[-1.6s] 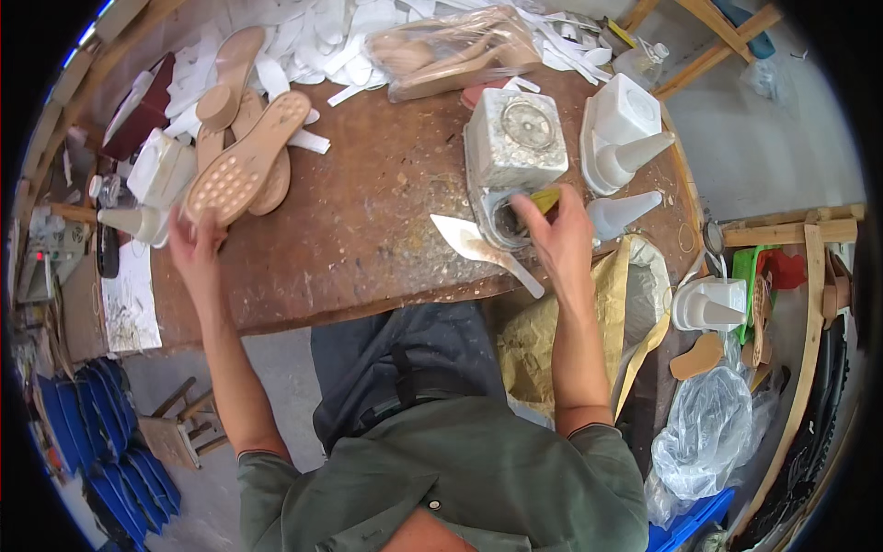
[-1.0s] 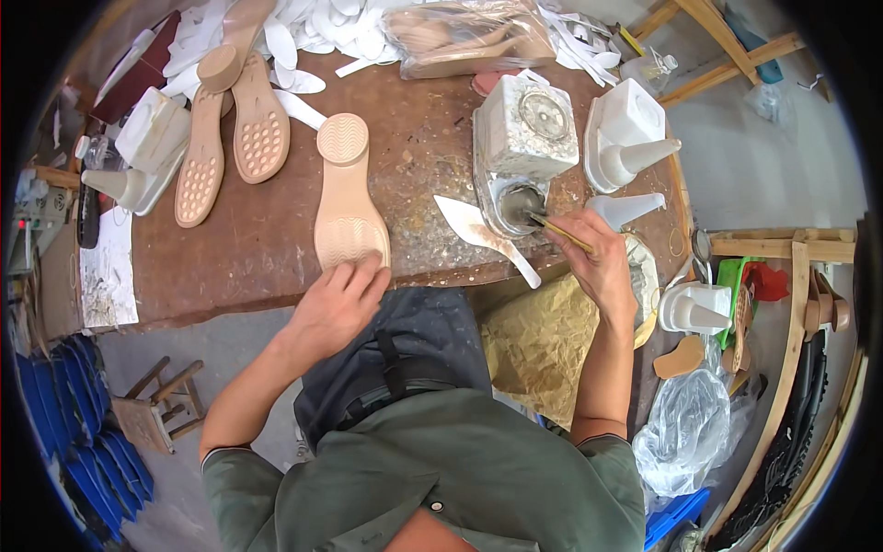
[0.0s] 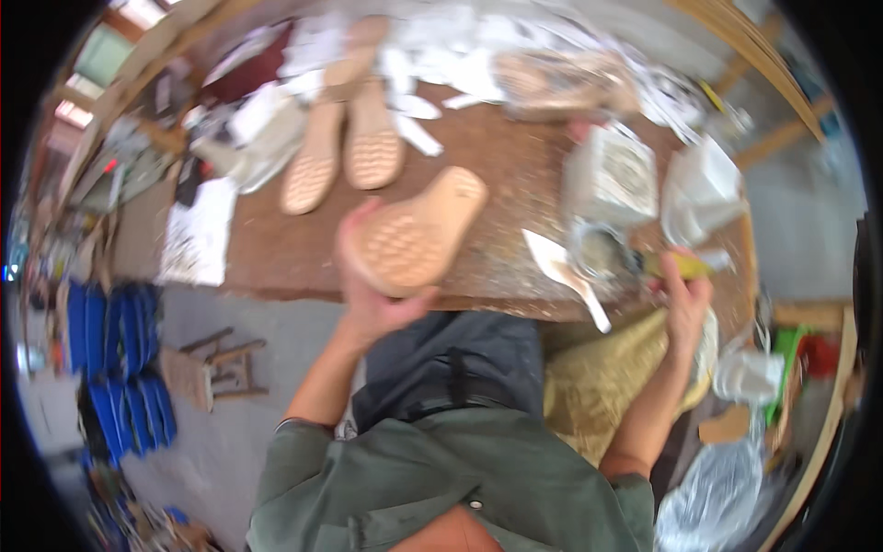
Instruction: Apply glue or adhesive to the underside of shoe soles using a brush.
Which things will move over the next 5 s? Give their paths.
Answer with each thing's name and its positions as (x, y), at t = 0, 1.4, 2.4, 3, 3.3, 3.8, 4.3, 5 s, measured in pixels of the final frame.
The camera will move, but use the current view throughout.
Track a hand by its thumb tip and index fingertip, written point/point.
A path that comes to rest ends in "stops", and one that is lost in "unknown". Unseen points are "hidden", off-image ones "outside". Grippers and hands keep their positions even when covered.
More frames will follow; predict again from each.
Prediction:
beige heeled shoe sole: (418, 235) (452, 252) (472, 291) (471, 327) (471, 329) (479, 305) (457, 340) (456, 334)
yellow-handled glue brush: (669, 264) (645, 269) (647, 303) (615, 279) (625, 273) (550, 344) (592, 320) (452, 419)
left hand: (437, 292)/(364, 206) (461, 321)/(386, 251) (441, 403)/(386, 282) (356, 339)/(447, 342) (363, 396)/(447, 343) (371, 317)/(464, 327) (344, 350)/(436, 352) (343, 371)/(402, 300)
right hand: (668, 257)/(668, 248) (652, 263)/(651, 256) (668, 296)/(667, 277) (645, 263)/(642, 244) (652, 259)/(651, 236) (566, 345)/(577, 321) (631, 308)/(633, 274) (463, 429)/(473, 399)

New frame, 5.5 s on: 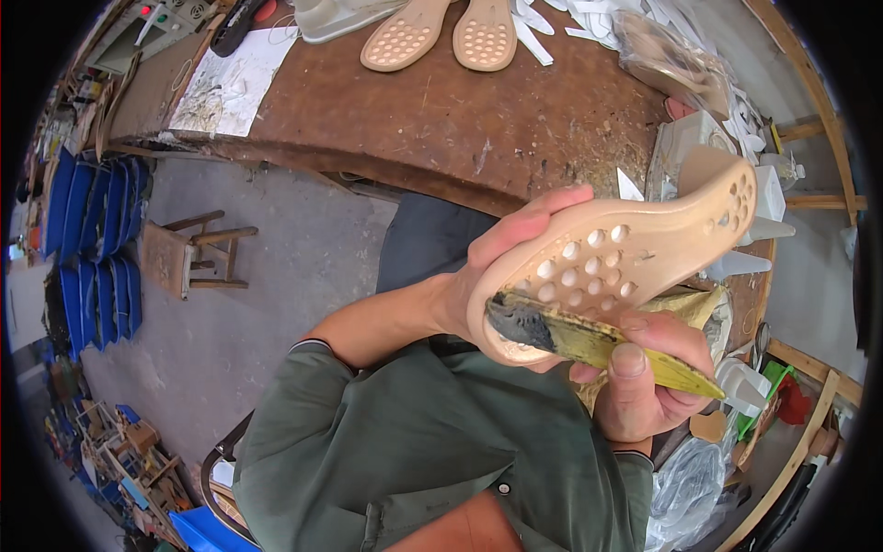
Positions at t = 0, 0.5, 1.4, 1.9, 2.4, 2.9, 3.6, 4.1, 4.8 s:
beige heeled shoe sole: (624, 259) (623, 288) (552, 233) (556, 219) (561, 223) (515, 247) (549, 193) (555, 184) (626, 233)
yellow-handled glue brush: (600, 345) (623, 336) (651, 181) (616, 215) (620, 267) (719, 236) (716, 235) (707, 247) (705, 224)
left hand: (560, 369)/(539, 210) (554, 376)/(586, 224) (457, 136)/(571, 133) (467, 121)/(585, 127) (478, 118)/(597, 141) (484, 166)/(549, 187) (519, 199)/(549, 205) (521, 183)/(554, 187) (585, 247)/(605, 219)
right hand: (603, 358)/(631, 327) (621, 355)/(647, 322) (667, 181)/(673, 152) (624, 215)/(629, 186) (621, 269)/(636, 240) (730, 231)/(726, 226) (718, 224)/(716, 223) (715, 236)/(710, 238) (724, 218)/(720, 201)

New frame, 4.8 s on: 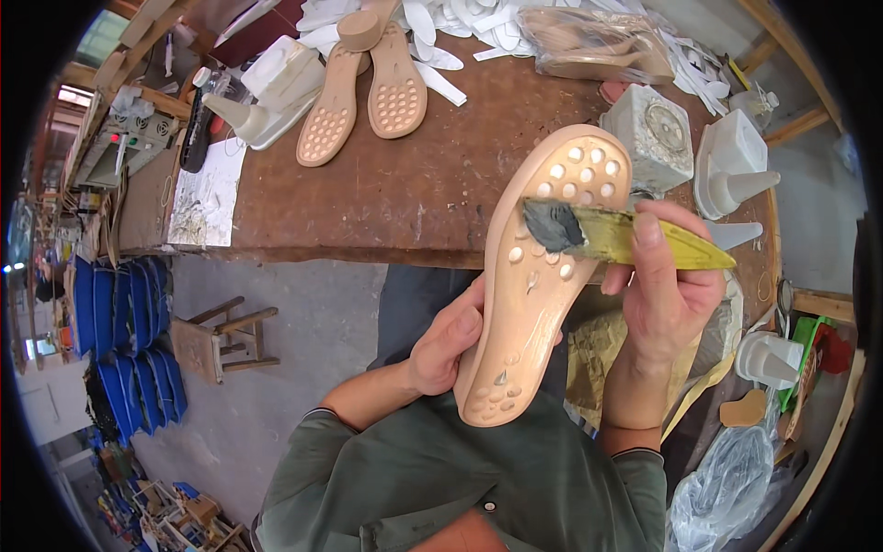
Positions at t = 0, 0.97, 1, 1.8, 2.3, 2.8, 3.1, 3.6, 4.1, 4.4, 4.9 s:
beige heeled shoe sole: (538, 273) (522, 266) (521, 264) (520, 286) (535, 314) (526, 334) (494, 267) (446, 209) hidden hidden hidden
yellow-handled glue brush: (624, 237) (567, 373) (566, 375) (537, 418) (523, 409) (542, 397) (613, 222) (676, 220) (707, 243) (706, 234) (680, 219)
beige heeled shoe sole: (368, 19) (368, 19) (368, 19) (368, 19) (368, 19) (368, 19) (368, 19) (368, 19) (368, 19) (368, 19) (417, 52)
left hand: (472, 312)/(527, 258) (451, 304)/(510, 246) (451, 299)/(511, 243) (464, 261)/(531, 240) (494, 276)/(550, 274) (506, 280)/(549, 297) (448, 215)/(516, 242) (436, 299)/(390, 207) unknown
right hand: (644, 222)/(641, 201) (586, 375)/(597, 346) (582, 383)/(593, 351) (546, 424)/(564, 401) (524, 439)/(523, 400) (515, 437)/(510, 400) (633, 204)/(614, 178) (693, 209)/(684, 196) (721, 239)/(714, 228) (723, 229)/(713, 218) (684, 212)/(682, 205)

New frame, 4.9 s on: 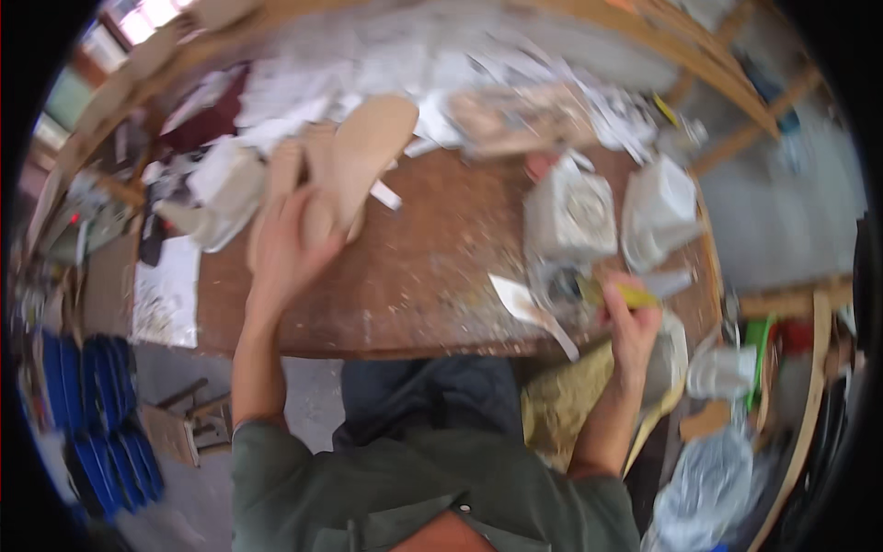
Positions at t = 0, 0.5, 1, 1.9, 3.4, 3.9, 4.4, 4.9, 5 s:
yellow-handled glue brush: (607, 293) (589, 286) (603, 284) (611, 293) (558, 420) (481, 459) (488, 449) (459, 487) (463, 487)
beige heeled shoe sole: (352, 166) (418, 267) (435, 282) (426, 336) (471, 499) (371, 495) (395, 470) (376, 484) (404, 469)
left hand: (336, 232)/(311, 192) (435, 290)/(400, 233) (418, 329)/(314, 244) (438, 379)/(366, 324) (381, 448)/(454, 388) (347, 434)/(417, 380) (376, 409)/(468, 370) (438, 477)/(389, 385) (474, 477)/(400, 421)
right hand: (610, 287)/(609, 279) (583, 285)/(588, 279) (597, 280)/(599, 277) (608, 284)/(610, 283) (575, 422)/(583, 398) (486, 465)/(498, 442) (511, 450)/(517, 418) (472, 492)/(479, 470) (471, 494)/(483, 472)

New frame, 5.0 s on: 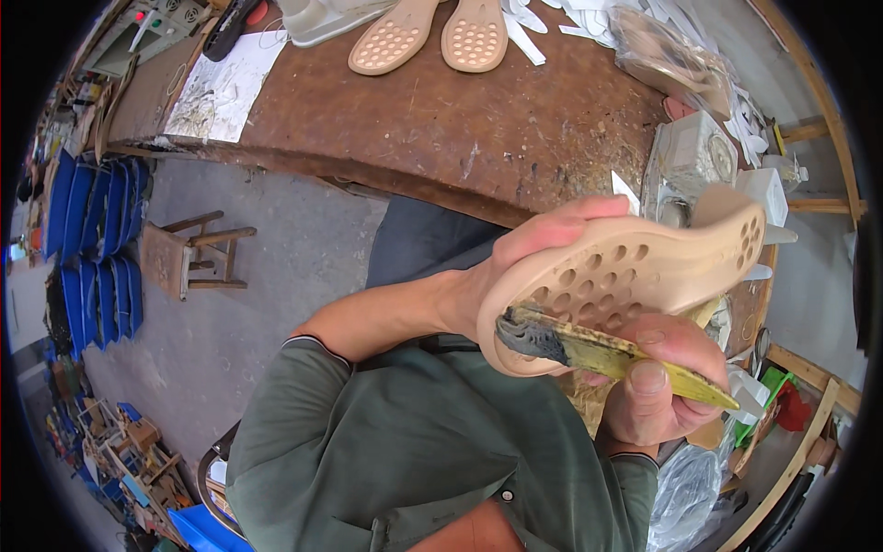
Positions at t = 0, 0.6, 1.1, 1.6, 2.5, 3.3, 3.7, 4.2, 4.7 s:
yellow-handled glue brush: (614, 356) (621, 389) (708, 253) (627, 234) (670, 297) (717, 239) (709, 250) (708, 265) (678, 318)
beige heeled shoe sole: (628, 273) (613, 311) (537, 223) (559, 256) (547, 222) (524, 213) (549, 201) (617, 235) (638, 262)
left hand: (571, 364)/(572, 231) (541, 401)/(613, 252) (479, 160)/(574, 137) (464, 148)/(588, 148) (490, 119)/(586, 137) (489, 214)/(529, 225) (506, 190)/(549, 200) (570, 227)/(608, 229) (580, 264)/(616, 254)
right hand: (620, 368)/(651, 337) (610, 415)/(639, 382) (740, 258)/(731, 229) (641, 235)/(649, 204) (690, 290)/(688, 273) (716, 226)/(712, 227) (711, 240)/(707, 238) (739, 264)/(732, 242) (701, 320)/(704, 298)

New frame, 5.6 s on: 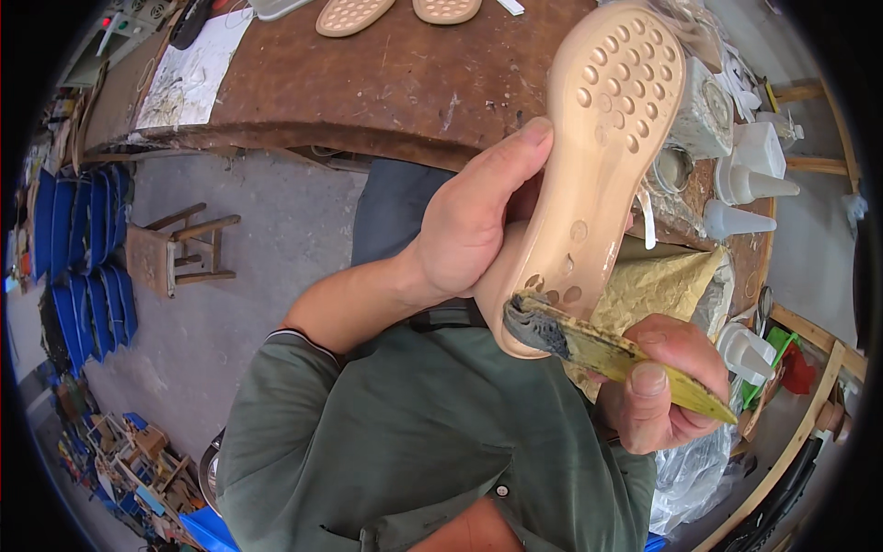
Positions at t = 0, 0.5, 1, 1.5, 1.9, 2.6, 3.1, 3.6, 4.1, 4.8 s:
yellow-handled glue brush: (617, 359) (613, 371) (642, 366) (721, 173) (729, 203) (743, 241) (716, 208) (708, 189) (703, 179) (705, 189)
beige heeled shoe sole: (586, 186) (601, 240) (566, 276) (535, 140) (503, 102) hidden hidden hidden hidden hidden
beige heeled shoe sole: (447, 8) (447, 8) (447, 8) (447, 8) (447, 8) (447, 8) outside (368, 9) (454, 69) (500, 81)
left hand: (538, 122)/(610, 138) (571, 166)/(621, 198) (591, 201)/(616, 236) (470, 61)/(561, 114) (479, 185)/(468, 69) unknown
right hand: (620, 367)/(653, 337) (602, 391)/(621, 356) (604, 390)/(609, 360) (739, 167)/(731, 146) (737, 195)/(729, 185) (755, 243)/(751, 233) (725, 202)/(721, 191) (711, 179)/(706, 180) (699, 169)/(699, 171) (708, 179)/(706, 183)

